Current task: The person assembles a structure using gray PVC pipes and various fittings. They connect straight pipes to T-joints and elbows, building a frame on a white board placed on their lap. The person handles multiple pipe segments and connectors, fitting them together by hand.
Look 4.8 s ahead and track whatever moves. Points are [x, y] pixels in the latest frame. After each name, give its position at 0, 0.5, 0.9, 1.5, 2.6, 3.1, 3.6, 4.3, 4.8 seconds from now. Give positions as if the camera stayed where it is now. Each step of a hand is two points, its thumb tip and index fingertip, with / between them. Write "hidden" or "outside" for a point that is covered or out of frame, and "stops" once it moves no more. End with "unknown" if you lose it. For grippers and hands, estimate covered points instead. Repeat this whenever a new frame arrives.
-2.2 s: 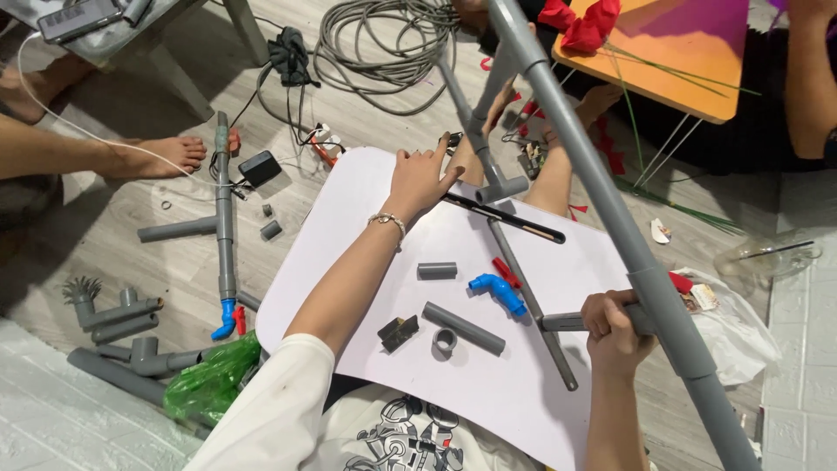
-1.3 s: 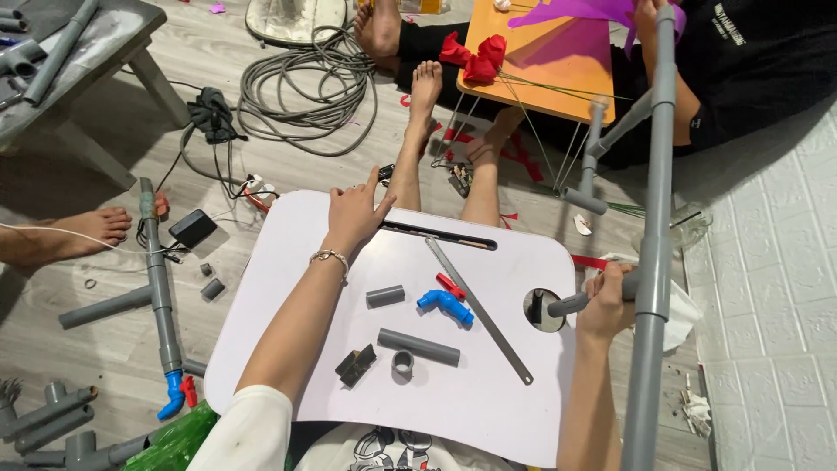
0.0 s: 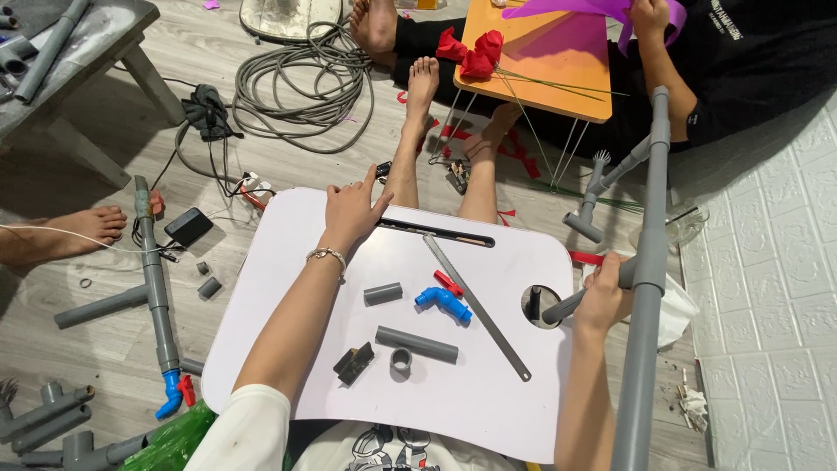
long gray PVC pipe assembly with claw-tipped branch: [655, 148] [654, 144] [656, 145] [657, 131] [626, 74] [574, 62] [392, 117] [382, 151] [374, 156]
gray PVC pipe with T-joint and short handle: [649, 268] [641, 265] [647, 270] [645, 275] [621, 279] [647, 288] [627, 290] [635, 280] [629, 283]
left hand: [392, 193]/[373, 169] [392, 193]/[373, 169] [391, 193]/[374, 171] [389, 193]/[377, 178] [388, 190]/[378, 183] [388, 186]/[369, 162] [411, 173]/[385, 133] [401, 172]/[390, 184] [392, 170]/[382, 180]
right hand: [619, 246]/[598, 271] [612, 244]/[592, 272] [617, 245]/[597, 273] [616, 245]/[595, 277] [589, 254]/[580, 283] [599, 267]/[595, 302] [579, 298]/[583, 314] [584, 288]/[585, 303] [586, 282]/[580, 282]

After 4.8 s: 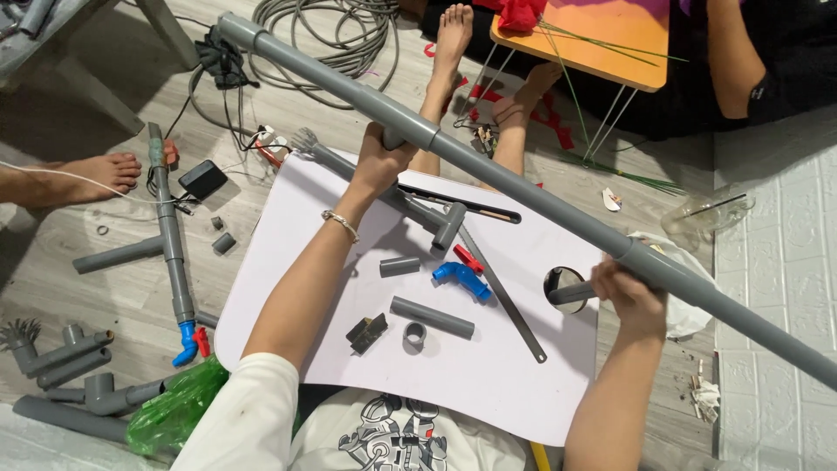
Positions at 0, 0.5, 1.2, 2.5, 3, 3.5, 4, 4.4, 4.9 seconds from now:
long gray PVC pipe assembly with claw-tipped branch: [400, 122] [401, 120] [389, 120] [388, 90] [393, 94] [384, 92] [356, 81] [320, 65] [378, 104]
gray PVC pipe with T-joint and short handle: [667, 275] [677, 279] [682, 307] [678, 279] [639, 268] [636, 257] [569, 261] [708, 260] [832, 240]
left hand: [418, 139]/[407, 148] [426, 136]/[412, 149] [412, 138]/[402, 149] [418, 93]/[406, 111] [429, 103]/[416, 122] [410, 110]/[403, 131] [388, 87]/[373, 121] [359, 79]/[353, 95] [402, 119]/[397, 123]
right hand: [618, 270]/[612, 270] [639, 270]/[635, 270] [634, 296]/[630, 291] [638, 254]/[620, 278] [591, 245]/[586, 288] [596, 245]/[586, 279] [535, 323]/[556, 318] [672, 270]/[697, 261] [807, 256]/[801, 258]

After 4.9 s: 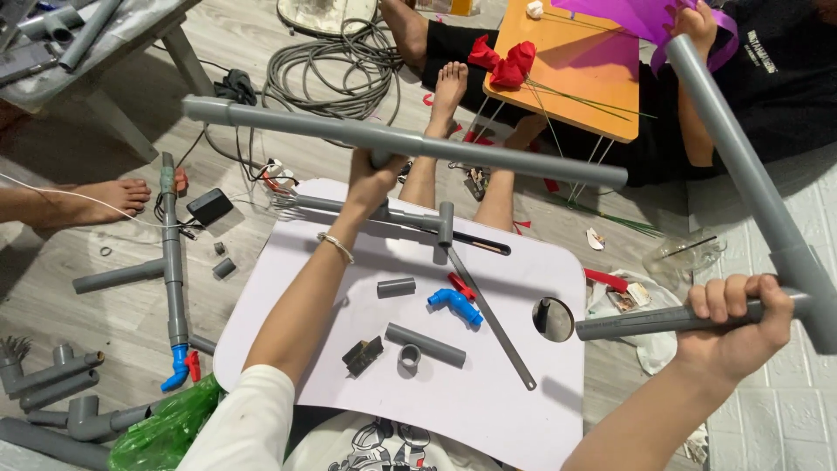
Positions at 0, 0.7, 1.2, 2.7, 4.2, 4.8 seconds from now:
long gray PVC pipe assembly with claw-tipped branch: [385, 140] [395, 156] stops
gray PVC pipe with T-joint and short handle: [791, 268] [767, 211] [729, 200] [721, 151] [637, 164] [781, 197]
left hand: [406, 154]/[401, 157] [419, 180]/[408, 194] stops
right hand: [772, 283]/[766, 284] [715, 240]/[785, 220] [682, 244]/[702, 235] [668, 200]/[662, 178] [620, 201]/[635, 179] [770, 238]/[742, 211]

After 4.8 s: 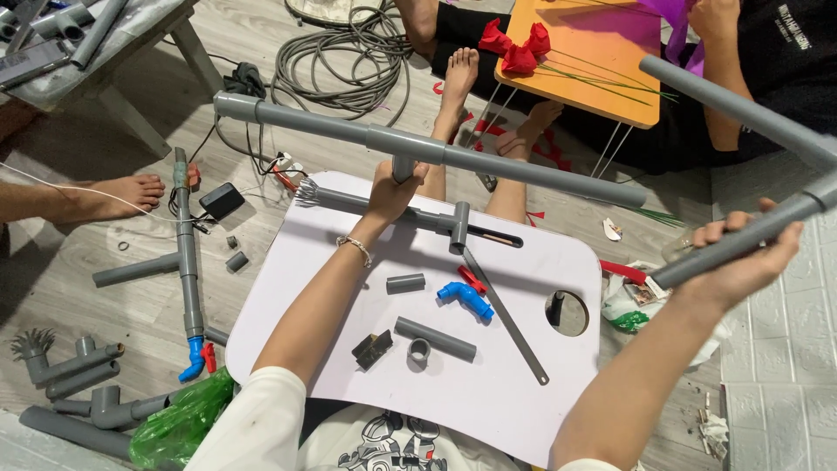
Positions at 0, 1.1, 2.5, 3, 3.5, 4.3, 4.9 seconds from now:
gray PVC pipe with T-joint and short handle: [811, 183] [700, 157] [754, 163] [693, 161] [733, 155] [704, 158] [732, 170]
right hand: [798, 227]/[767, 198] [690, 197]/[678, 183] [700, 196]/[708, 185] [669, 201]/[666, 188] [725, 201]/[705, 178] [693, 189]/[677, 181] [652, 207]/[662, 200]

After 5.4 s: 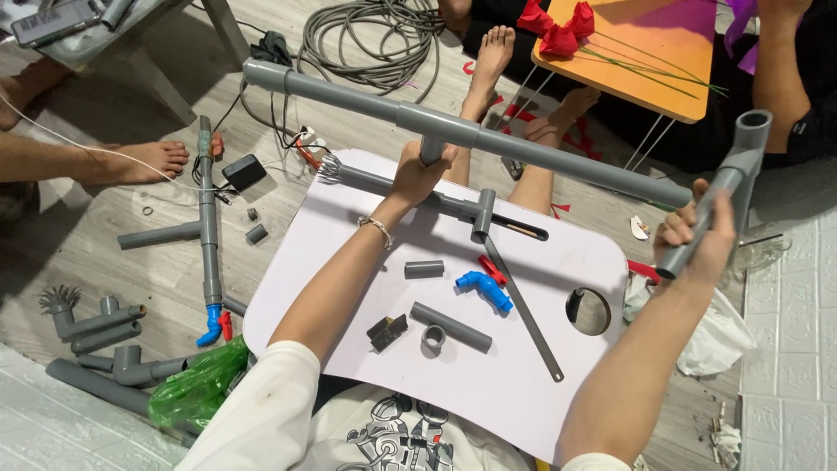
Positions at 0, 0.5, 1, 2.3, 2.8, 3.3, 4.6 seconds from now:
gray PVC pipe with T-joint and short handle: [741, 160] [712, 144] [735, 153] [770, 158] [751, 171] [764, 162] [776, 143]
right hand: [722, 193]/[706, 181] [673, 189]/[681, 182] [700, 201]/[697, 192] [755, 195]/[733, 184] [690, 206]/[694, 203] [748, 196]/[733, 187] [742, 212]/[736, 185]

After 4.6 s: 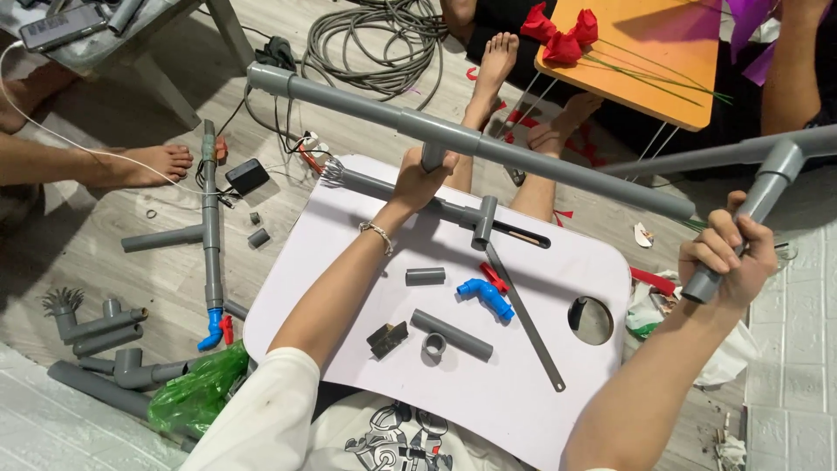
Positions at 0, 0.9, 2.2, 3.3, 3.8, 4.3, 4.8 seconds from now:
gray PVC pipe with T-joint and short handle: [782, 154] [756, 178] [724, 171] [744, 160] [757, 247] [772, 345] [764, 208]
right hand: [748, 223]/[742, 196] [694, 232]/[732, 221] [682, 239]/[715, 225] [699, 219]/[710, 208] unknown

